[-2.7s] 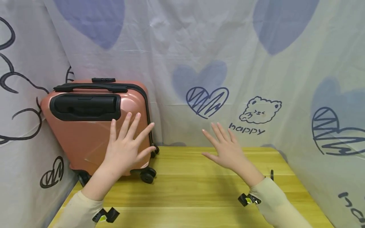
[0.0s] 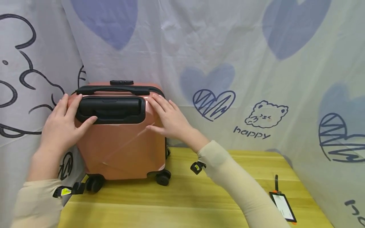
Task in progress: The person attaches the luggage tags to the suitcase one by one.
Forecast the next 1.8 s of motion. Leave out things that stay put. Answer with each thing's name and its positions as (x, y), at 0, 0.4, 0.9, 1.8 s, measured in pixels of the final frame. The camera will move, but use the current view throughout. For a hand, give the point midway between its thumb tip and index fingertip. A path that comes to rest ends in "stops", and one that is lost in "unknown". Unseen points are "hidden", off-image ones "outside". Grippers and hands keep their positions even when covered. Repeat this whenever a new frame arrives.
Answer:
pink hard-shell suitcase: (120, 130) (128, 132) (145, 132) (170, 130)
left hand: (91, 106) (99, 108) (119, 109) (148, 112)

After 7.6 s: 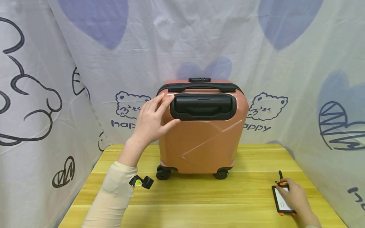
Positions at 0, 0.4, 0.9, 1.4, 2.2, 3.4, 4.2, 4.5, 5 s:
black and orange luggage tag: (283, 199) (284, 198) (284, 199) (280, 201) (270, 183) (256, 156) (234, 138) (224, 130) (218, 119)
right hand: (272, 180) (272, 179) (272, 181) (265, 183) (257, 169) (254, 145) (234, 126) (228, 118) (224, 106)

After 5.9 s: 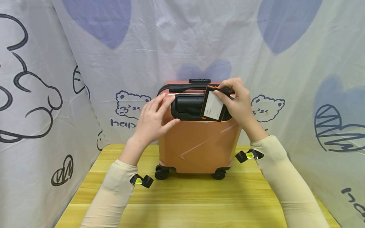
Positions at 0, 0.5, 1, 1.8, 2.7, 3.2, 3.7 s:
black and orange luggage tag: (214, 104) (214, 102) (214, 102) (214, 107) (217, 117) (216, 113) (214, 105)
right hand: (214, 92) (213, 87) (213, 87) (214, 92) (211, 101) (209, 97) (207, 90)

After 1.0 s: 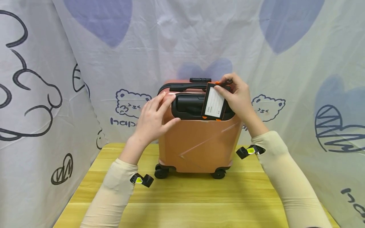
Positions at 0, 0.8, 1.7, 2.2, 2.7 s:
black and orange luggage tag: (215, 102) (215, 107) (218, 117) (216, 113) (215, 105)
right hand: (215, 86) (215, 91) (212, 100) (210, 96) (208, 90)

